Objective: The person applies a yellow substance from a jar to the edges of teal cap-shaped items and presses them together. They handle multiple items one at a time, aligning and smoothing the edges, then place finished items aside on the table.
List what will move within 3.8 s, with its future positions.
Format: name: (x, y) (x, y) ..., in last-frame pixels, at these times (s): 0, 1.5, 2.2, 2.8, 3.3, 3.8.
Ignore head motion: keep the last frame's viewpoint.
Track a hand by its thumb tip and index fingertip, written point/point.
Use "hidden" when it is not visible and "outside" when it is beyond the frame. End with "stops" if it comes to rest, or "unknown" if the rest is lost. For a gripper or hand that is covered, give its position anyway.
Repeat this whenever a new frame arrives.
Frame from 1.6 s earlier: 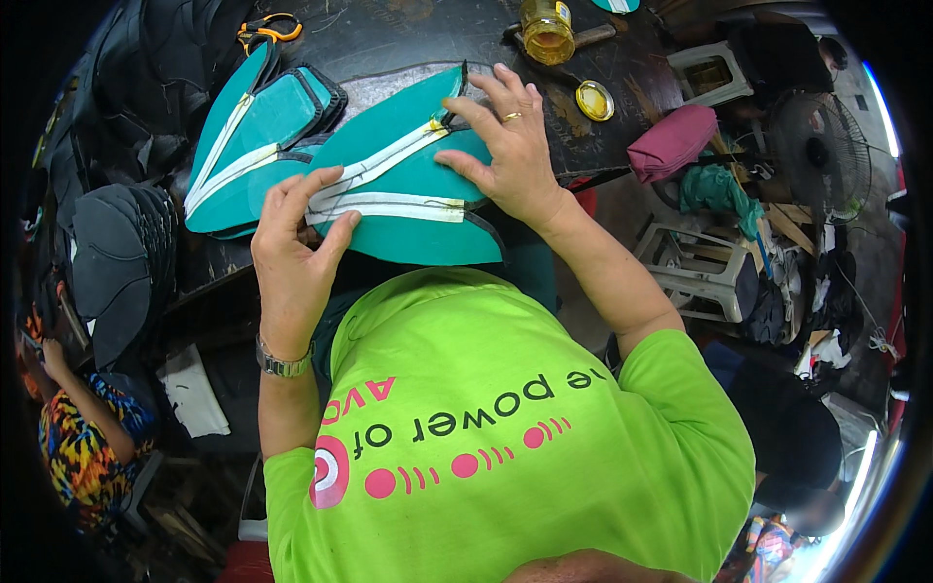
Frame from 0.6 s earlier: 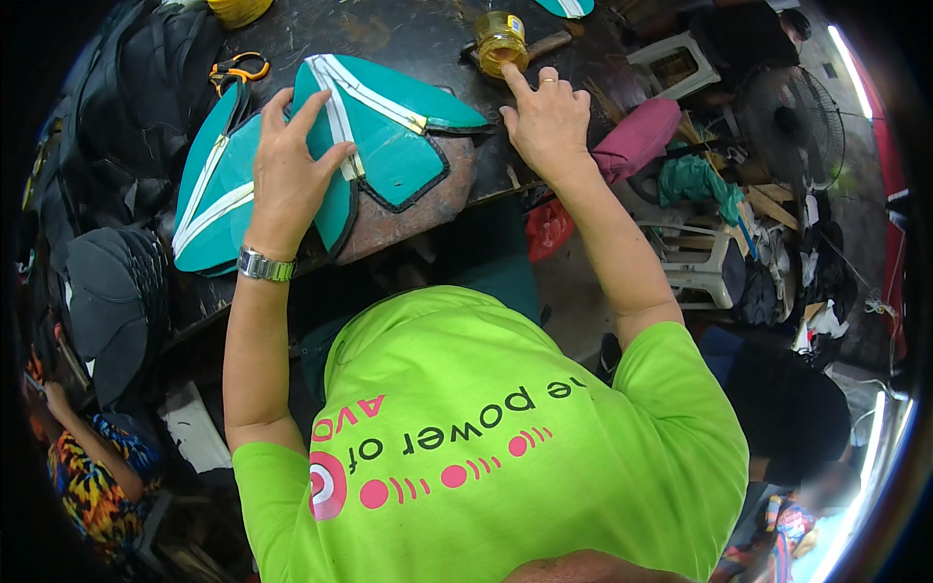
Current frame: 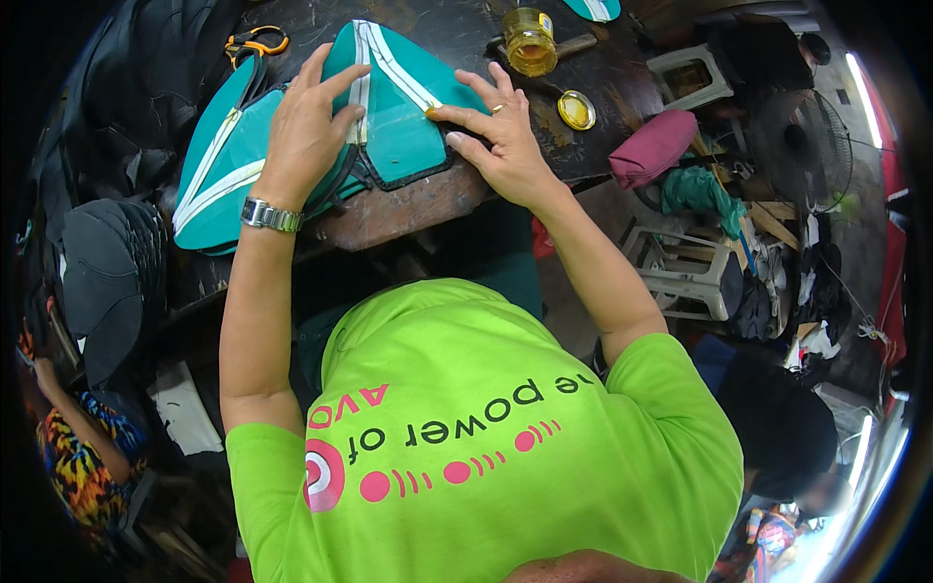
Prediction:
teal shoe upper with white V stripes: (391, 109) (392, 114) (407, 126) (405, 116) stops
left hand: (353, 106)/(365, 65) (356, 107)/(360, 68) (402, 168)/(410, 141) (415, 172)/(415, 163) (285, 290)/(272, 295) (373, 95)/(377, 39)
right hand: (447, 139)/(430, 118) (444, 201)/(433, 158) (530, 131)/(540, 94) (544, 99)/(535, 62) (561, 126)/(555, 90) (471, 204)/(502, 115)

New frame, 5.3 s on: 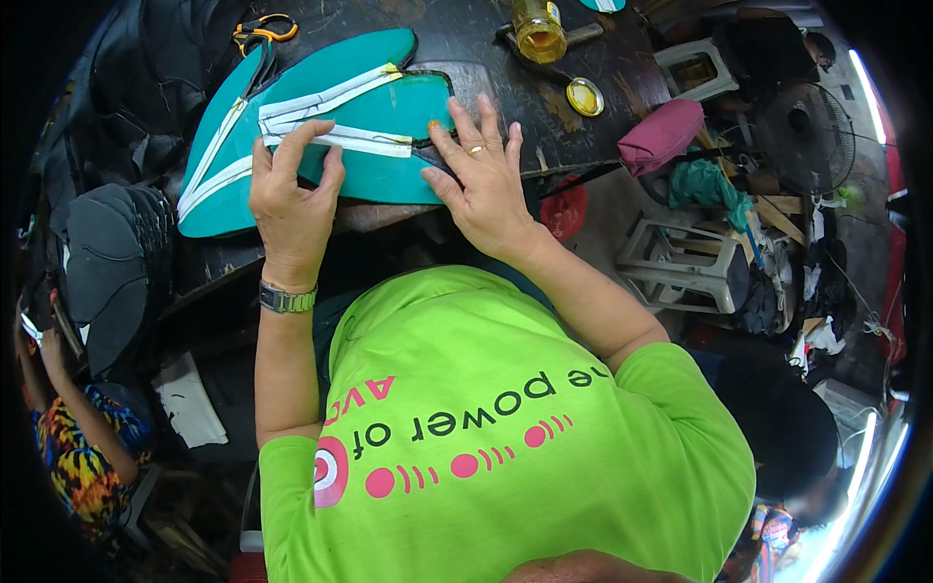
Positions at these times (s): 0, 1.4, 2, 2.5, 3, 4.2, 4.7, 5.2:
teal shoe upper with white V stripes: (354, 117) (404, 80) (407, 74) (407, 78) (408, 77) (454, 54) outside outside
left hand: (335, 151)/(329, 123) (368, 112)/(364, 55) (371, 110)/(374, 67) unknown
right hand: (424, 177)/(432, 130) (543, 87)/(543, 51) (422, 152)/(410, 122) (434, 204)/(422, 167) (433, 188)/(426, 143) (460, 102)/outside outside (628, 35)/(658, 38)

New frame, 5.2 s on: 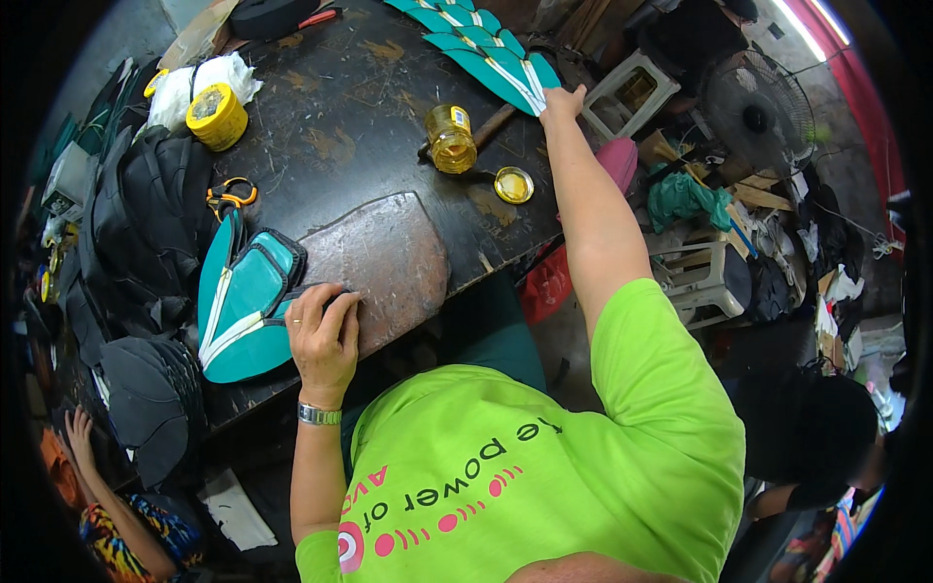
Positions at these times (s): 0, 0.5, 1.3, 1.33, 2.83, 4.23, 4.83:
teal shoe upper with white V stripes: (507, 69) (509, 69) (498, 111) stops
teal shoe upper with white V stripes: (243, 303) (243, 303) (248, 295) (249, 293) (367, 306) (367, 306) (362, 248)
left hand: (351, 308)/(350, 297) (353, 308)/(350, 295) (244, 316)/(213, 294) (233, 313)/(197, 294) (355, 279)/(349, 255) (388, 369)/(384, 361) (317, 259)/(290, 225)
right hand: (550, 91)/(579, 81) (546, 71)/(573, 53) (456, 190)/(465, 158) (457, 190)/(465, 158) (408, 230)/(399, 199) (396, 295)/(393, 276) (464, 185)/(462, 149)

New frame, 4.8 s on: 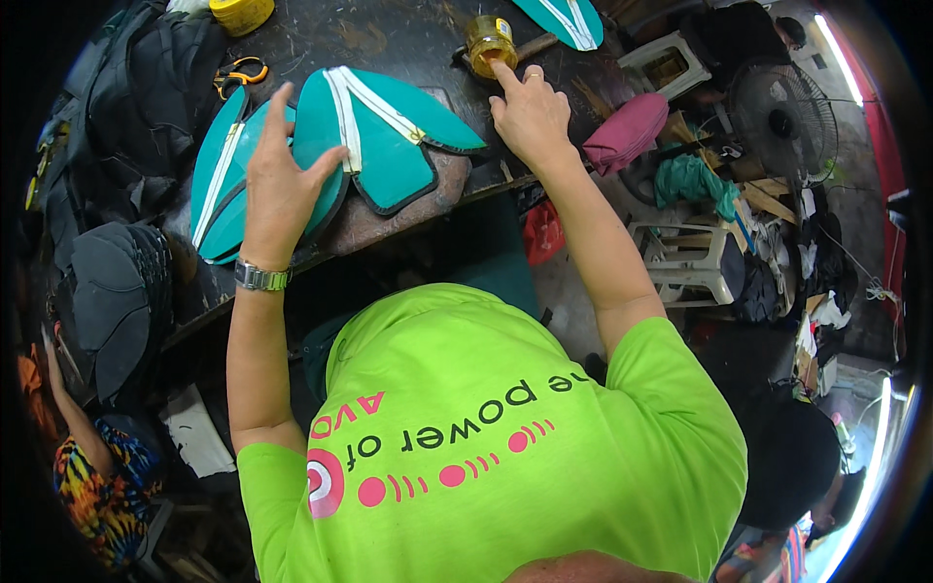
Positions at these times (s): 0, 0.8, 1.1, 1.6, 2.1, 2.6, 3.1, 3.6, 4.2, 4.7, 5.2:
teal shoe upper with white V stripes: (376, 137) (381, 124) (381, 127) (380, 124) (359, 119) (361, 121) (356, 129) (352, 131) (357, 127) (356, 122) (357, 118)
left hand: (326, 140)/(304, 101) (340, 135)/(345, 102) (340, 135)/(344, 100) (338, 130)/(339, 101) (359, 185)/(344, 143) (374, 186)/(356, 150) (382, 205)/(368, 168) (383, 206)/(380, 177) (382, 206)/(370, 164) (381, 196)/(367, 157) (380, 192)/(366, 155)
right hand: (493, 98)/(498, 64) (429, 166)/(414, 146) (441, 197)/(427, 179) (452, 185)/(443, 167) (491, 103)/(496, 72) (468, 140)/(470, 127) (414, 213)/(422, 162) (407, 193)/(402, 161) (496, 107)/(496, 83) (500, 98)/(500, 79) (399, 186)/(391, 143)

